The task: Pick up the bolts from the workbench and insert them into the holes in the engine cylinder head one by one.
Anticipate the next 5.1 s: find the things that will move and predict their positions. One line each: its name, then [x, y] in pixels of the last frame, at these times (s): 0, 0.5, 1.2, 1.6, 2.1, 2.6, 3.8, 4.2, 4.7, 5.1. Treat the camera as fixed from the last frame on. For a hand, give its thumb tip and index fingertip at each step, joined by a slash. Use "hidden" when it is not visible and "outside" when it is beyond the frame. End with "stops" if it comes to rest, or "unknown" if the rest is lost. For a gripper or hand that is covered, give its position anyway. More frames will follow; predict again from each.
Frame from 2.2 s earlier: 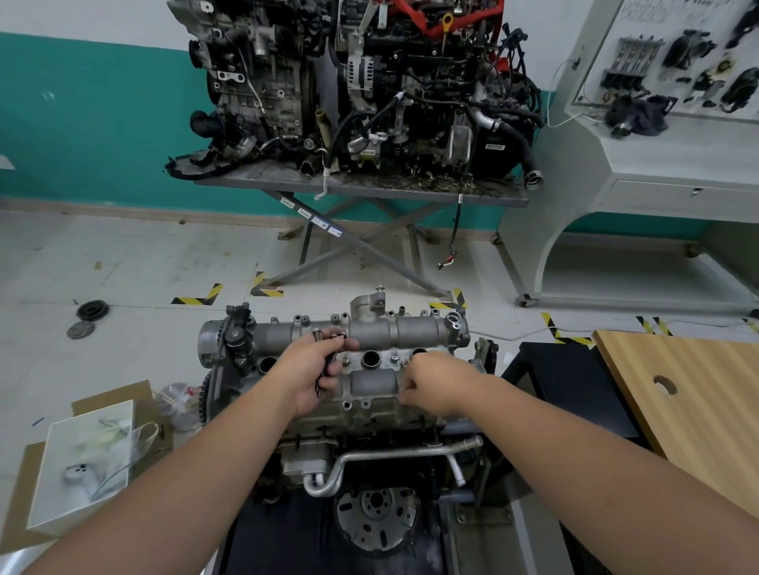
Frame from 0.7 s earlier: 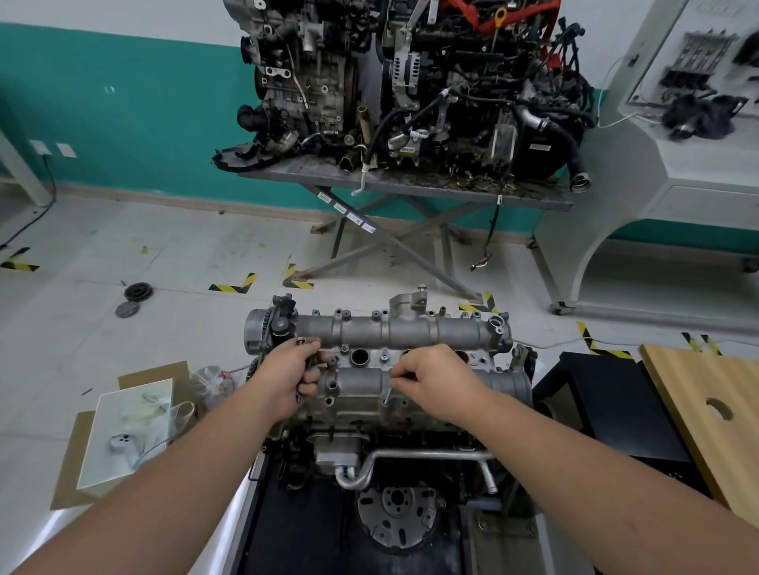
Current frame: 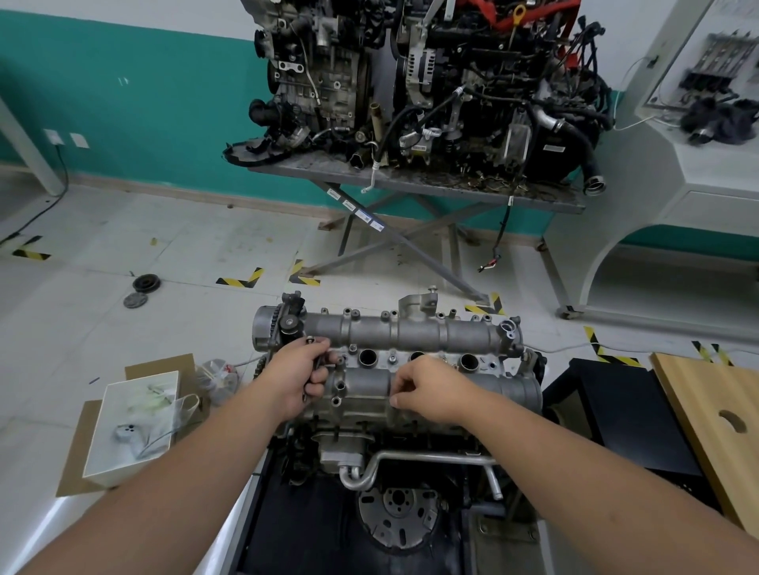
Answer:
bunch of long bolts: [317, 359] [315, 362] [310, 362] [328, 353] [285, 343] [295, 353] [293, 355] [281, 373] [289, 362] [291, 365]
long steel bolt: hidden hidden hidden [335, 343] [336, 372] [334, 391] hidden [337, 391] stops
left hand: [327, 345]/[329, 344] [326, 345]/[328, 345] [329, 344]/[334, 335] [345, 365]/[360, 342] [301, 345]/[302, 341] [302, 360]/[309, 352] [299, 357]/[306, 349] [294, 366]/[302, 348] [299, 365]/[330, 330] [303, 362]/[333, 326]
right hand: [390, 399]/[395, 402] [392, 397]/[396, 406] [356, 345]/[356, 360] [339, 349]/[331, 344] [341, 354]/[342, 353] [329, 382]/[327, 384] [342, 384]/[336, 391] [334, 362]/[326, 357] [304, 352]/[298, 347] [304, 340]/[303, 350]

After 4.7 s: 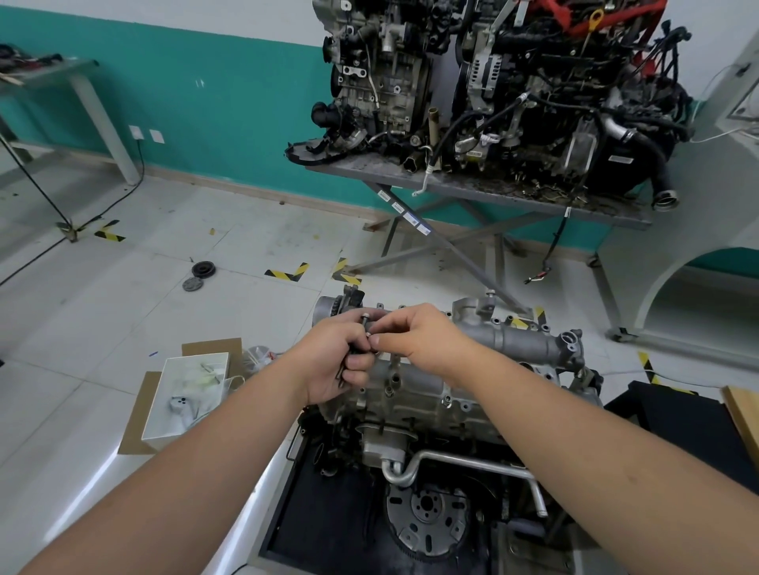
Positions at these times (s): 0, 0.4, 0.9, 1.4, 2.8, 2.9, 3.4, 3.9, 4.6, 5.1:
bunch of long bolts: [352, 350] [354, 354] [354, 350] [349, 341] [444, 338] [451, 339] [467, 350] stops
long steel bolt: [365, 328] [364, 332] [387, 325] [438, 327] [542, 321] [561, 319] [561, 316] [511, 310] [499, 316] [498, 316]
left hand: [362, 354]/[392, 324] [366, 351]/[395, 320] [373, 329]/[389, 321] [354, 319]/[364, 318] [438, 316]/[447, 320] [444, 319]/[452, 323] [459, 333]/[468, 330] [461, 337]/[464, 334] stops
right hand: [369, 342]/[365, 336] [369, 330]/[368, 340] [402, 304]/[401, 299] [456, 311]/[453, 306] [563, 311]/[561, 305] [582, 307]/[578, 303] [576, 303]/[562, 302] [523, 295]/[513, 292] [505, 316]/[504, 321] [510, 315]/[500, 320]

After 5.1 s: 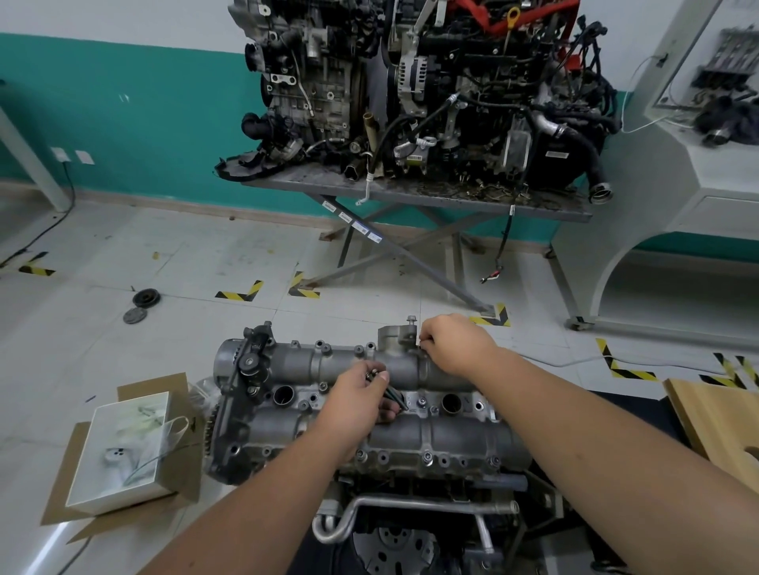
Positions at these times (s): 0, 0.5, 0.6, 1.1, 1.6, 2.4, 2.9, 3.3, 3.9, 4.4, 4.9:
bunch of long bolts: [389, 390] [392, 398] [393, 407] [362, 404] [365, 413] hidden hidden [370, 396] hidden hidden hidden
long steel bolt: hidden hidden [387, 382] [396, 337] [372, 343] stops
long steel bolt: hidden hidden hidden hidden hidden hidden hidden hidden [315, 321] [317, 336] [319, 339]
left hand: [383, 371]/[387, 368] [391, 375]/[391, 360] [399, 384]/[397, 363] [361, 376]/[366, 368] [361, 378]/[365, 377] [363, 390]/[367, 383] [362, 391]/[368, 387] [363, 374]/[365, 389] [302, 315]/[311, 322] [302, 319]/[310, 327] [313, 333]/[321, 326]
right hand: [432, 342]/[424, 347] [391, 367]/[382, 358] [389, 385]/[377, 376] [407, 322]/[408, 318] [382, 325]/[380, 332] [387, 352]/[381, 359] [385, 356]/[377, 364] [395, 394]/[393, 375] [395, 400]/[403, 408] stops

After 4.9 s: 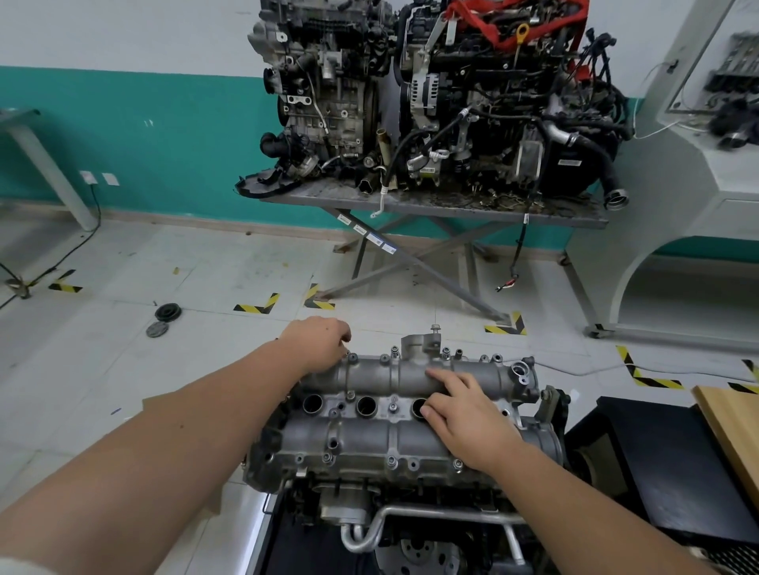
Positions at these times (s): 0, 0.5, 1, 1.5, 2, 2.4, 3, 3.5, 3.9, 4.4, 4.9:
left hand: [339, 343]/[346, 336] [333, 354]/[345, 343] [320, 361]/[340, 356] [338, 362]/[349, 354] [373, 478]/[369, 422] [350, 460]/[372, 404] [348, 463]/[366, 416] [362, 465]/[366, 418] [550, 401]/[546, 390] outside outside
right hand: [423, 406]/[431, 415] [423, 406]/[428, 414] [423, 405]/[429, 414] [427, 408]/[424, 407] [462, 490]/[451, 428] [457, 481]/[453, 429] [458, 481]/[453, 425] [467, 481]/[446, 412] [547, 428]/[541, 402] outside outside

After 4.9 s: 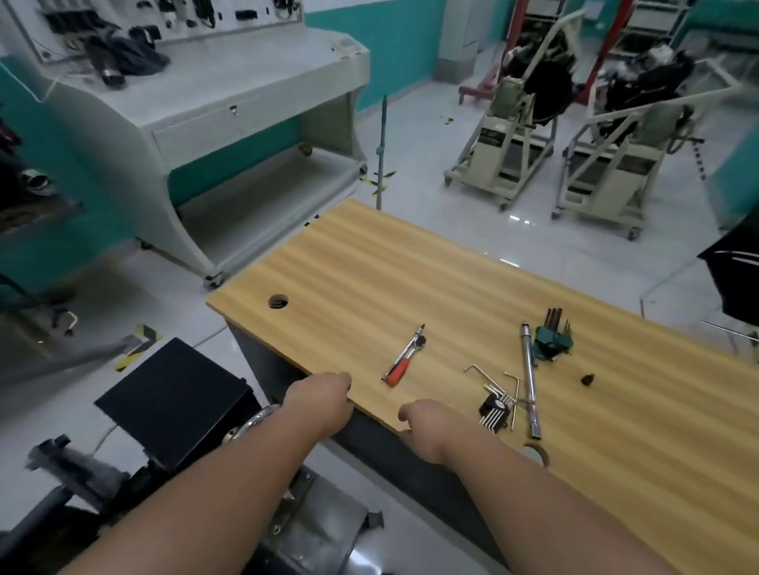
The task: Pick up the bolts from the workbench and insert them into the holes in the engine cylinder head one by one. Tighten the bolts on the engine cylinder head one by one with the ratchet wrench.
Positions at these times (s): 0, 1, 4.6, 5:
red-handled ratchet wrench: [404, 362] [416, 371] outside outside
steel socket extension bar: [407, 347] [413, 357] outside outside
left hand: [350, 395]/[342, 391] [402, 380]/[400, 386] outside unknown
right hand: [402, 429]/[404, 417] [441, 385]/[433, 379] outside outside

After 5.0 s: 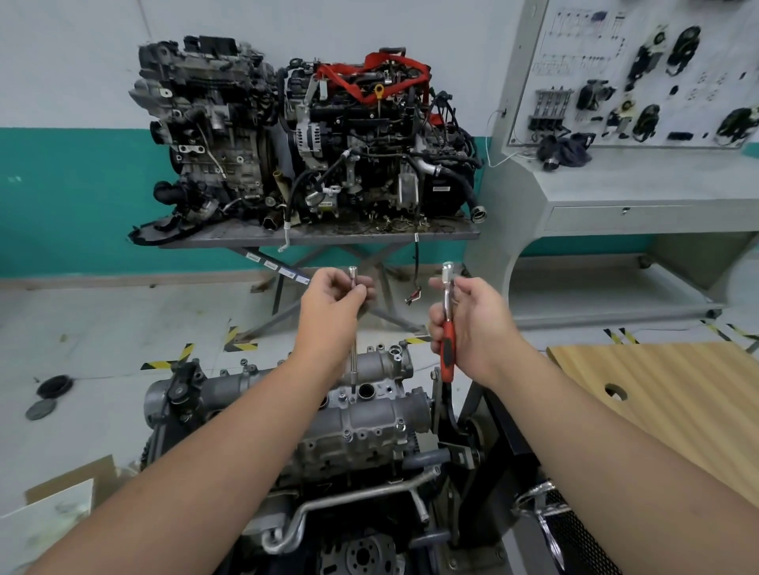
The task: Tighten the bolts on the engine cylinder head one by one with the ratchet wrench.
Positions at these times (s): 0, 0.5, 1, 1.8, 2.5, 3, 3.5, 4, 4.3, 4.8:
red-handled ratchet wrench: [448, 322] [439, 309] [447, 302] [441, 299] [401, 270] [387, 268] [388, 277] [388, 293] [380, 302] [420, 310]
steel socket extension bar: [353, 330] [380, 331] [386, 325] [387, 320] [403, 326] [406, 347] [412, 354] [408, 368] [405, 377] [404, 380]
left hand: [358, 294]/[354, 286] [397, 303]/[407, 301] [400, 311]/[409, 313] [401, 304]/[411, 310] [411, 315]/[415, 333] [408, 382]/[407, 389] [413, 380]/[405, 399] [411, 388]/[400, 408] [410, 395]/[392, 418] [409, 404]/[390, 423]
right hand: [450, 284]/[425, 287] [403, 266]/[395, 292] [396, 282]/[404, 300] [391, 285]/[398, 303] [389, 274]/[385, 275] [388, 279]/[379, 278] [404, 304]/[381, 293] [404, 312]/[382, 301] [399, 321]/[374, 316] [400, 334]/[413, 318]

